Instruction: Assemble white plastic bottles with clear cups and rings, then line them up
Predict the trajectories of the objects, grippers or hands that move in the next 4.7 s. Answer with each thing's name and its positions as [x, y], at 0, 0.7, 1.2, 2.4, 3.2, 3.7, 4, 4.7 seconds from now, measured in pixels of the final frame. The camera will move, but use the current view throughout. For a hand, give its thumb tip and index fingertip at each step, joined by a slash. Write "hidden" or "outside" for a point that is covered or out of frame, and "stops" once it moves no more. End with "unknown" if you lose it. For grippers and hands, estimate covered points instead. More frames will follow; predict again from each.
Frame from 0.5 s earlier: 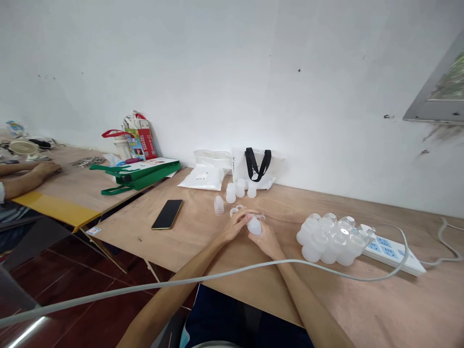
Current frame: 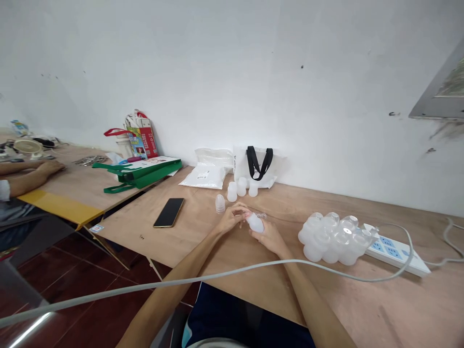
white plastic bottle: [256, 223] [257, 221] hidden [273, 214] [255, 226] [258, 222] [259, 223] [254, 226]
white screw ring: [248, 216] [232, 201] [234, 207] [254, 212] [248, 217] [246, 217] stops
left hand: [251, 215]/[251, 216] [235, 197]/[236, 203] [238, 204]/[238, 204] [256, 214]/[256, 208] [255, 215]/[247, 220] [249, 212]/[249, 214] [255, 219]/[258, 208] [252, 215]/[245, 217]

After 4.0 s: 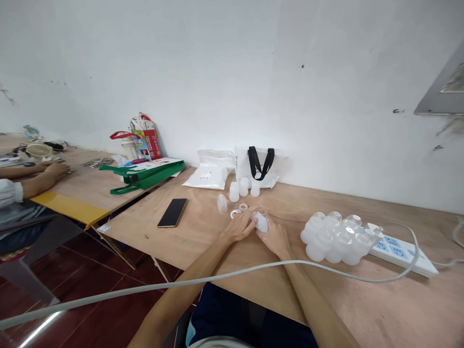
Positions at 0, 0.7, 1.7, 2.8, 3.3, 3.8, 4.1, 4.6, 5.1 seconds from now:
white plastic bottle: [261, 222] [256, 226] [264, 217] [246, 191] stops
white plastic bottle: hidden hidden hidden [306, 234] [310, 233] [299, 209] [264, 207] [261, 224] [256, 217]
clear plastic cup cap: hidden hidden hidden hidden hidden [290, 194] [247, 195] [253, 215] [245, 207]
white screw ring: [248, 216] [245, 215] hidden hidden [242, 207] stops
left hand: [257, 219]/[260, 208] [254, 214]/[248, 217] [246, 206]/[246, 200] [252, 188]/[251, 184] [313, 225]/[326, 220] [289, 194]/[285, 184] [259, 194]/[252, 193] [261, 212]/[259, 218] [250, 201]/[247, 214]
right hand: [259, 229]/[260, 218] [256, 233]/[258, 222] [257, 220]/[263, 217] [260, 219]/[259, 214] unknown

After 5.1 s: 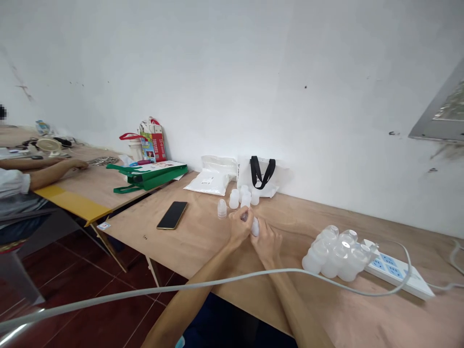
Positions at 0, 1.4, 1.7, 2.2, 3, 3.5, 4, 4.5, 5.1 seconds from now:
white plastic bottle: [254, 227] [258, 233] [261, 239] [262, 244] [255, 231] [262, 231] [260, 233] [259, 236] [286, 228]
clear plastic cup cap: [244, 216] [214, 211] [214, 219] stops
white screw ring: hidden [257, 224] [261, 227] [257, 233] [252, 223] [261, 220] [256, 222] [256, 228] [268, 234]
left hand: [250, 210]/[246, 223] [220, 205]/[220, 207] [267, 224]/[264, 229] [266, 233]/[256, 240] [254, 214]/[249, 228] [255, 215]/[251, 225] [255, 216]/[249, 227] [260, 222]/[262, 229] [268, 233]/[271, 228]
right hand: [253, 229]/[253, 223] [249, 229]/[252, 227] [250, 234]/[254, 228] [254, 248]/[253, 245] [248, 235]/[251, 233] [253, 230]/[256, 230] [253, 236]/[254, 233] [249, 235]/[251, 232] [275, 223]/[284, 223]

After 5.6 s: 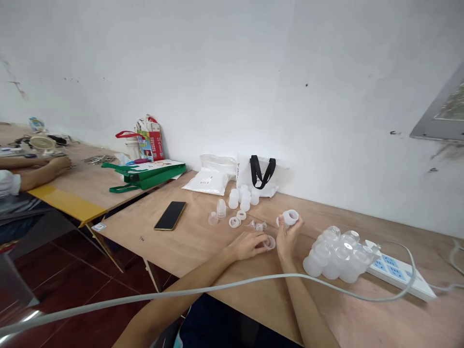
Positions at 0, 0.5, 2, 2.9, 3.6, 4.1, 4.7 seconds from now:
white plastic bottle: [289, 218] hidden [260, 206] stops
white screw ring: [269, 243] [258, 230] [259, 232] [262, 226] [266, 221] [258, 224] [252, 216]
left hand: [269, 252]/[267, 249] [261, 237]/[259, 236] [255, 235]/[253, 234] [250, 221]/[247, 229] [260, 233]/[253, 230] [253, 226]/[253, 222] [259, 239]/[257, 235]

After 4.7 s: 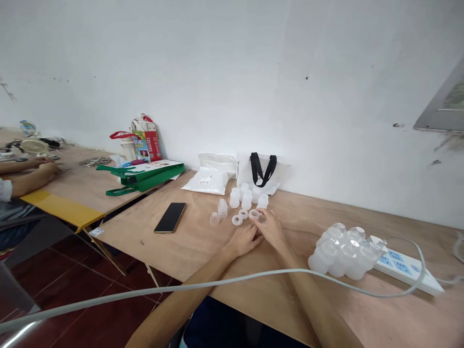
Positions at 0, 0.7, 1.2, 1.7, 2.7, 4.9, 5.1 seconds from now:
white plastic bottle: [319, 261] [319, 261] [323, 264] [310, 243] [261, 230] [267, 232] [270, 235]
clear plastic cup cap: hidden hidden hidden [303, 225] [250, 215] [216, 215] [216, 215]
white screw ring: [254, 215] [244, 214] stops
left hand: [262, 238]/[260, 233] [261, 224]/[264, 223] [339, 266]/[327, 247] [318, 239]/[304, 230] [261, 212]/[252, 222] [263, 219]/[265, 221] [264, 226]/[265, 226]
right hand: [253, 217]/[255, 211] [269, 222]/[265, 219] [272, 221]/[267, 220] [277, 220]/[271, 218] unknown

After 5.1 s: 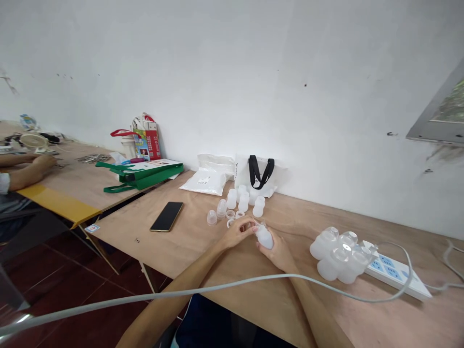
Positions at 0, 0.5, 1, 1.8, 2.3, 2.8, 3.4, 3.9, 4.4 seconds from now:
white plastic bottle: [265, 237] [261, 237] [260, 234] [261, 236] [258, 238] [261, 233] [283, 229] [272, 210] [260, 202]
white screw ring: [259, 228] [255, 229] [254, 226] [254, 226] [251, 229] [240, 216] [247, 221] [253, 224] [254, 226]
left hand: [258, 228]/[260, 228] [257, 226]/[254, 232] [256, 223]/[253, 225] [259, 233]/[259, 224] [258, 229]/[257, 228] [249, 216]/[246, 218] [255, 226]/[249, 218] [260, 233]/[256, 221] [261, 233]/[256, 221]
right hand: [259, 243]/[260, 231] [260, 244]/[260, 231] [260, 241]/[262, 230] [260, 242]/[262, 229] [258, 245]/[259, 232] [256, 237]/[260, 228] [274, 226]/[283, 223] [271, 216]/[275, 206] [267, 211]/[264, 210]

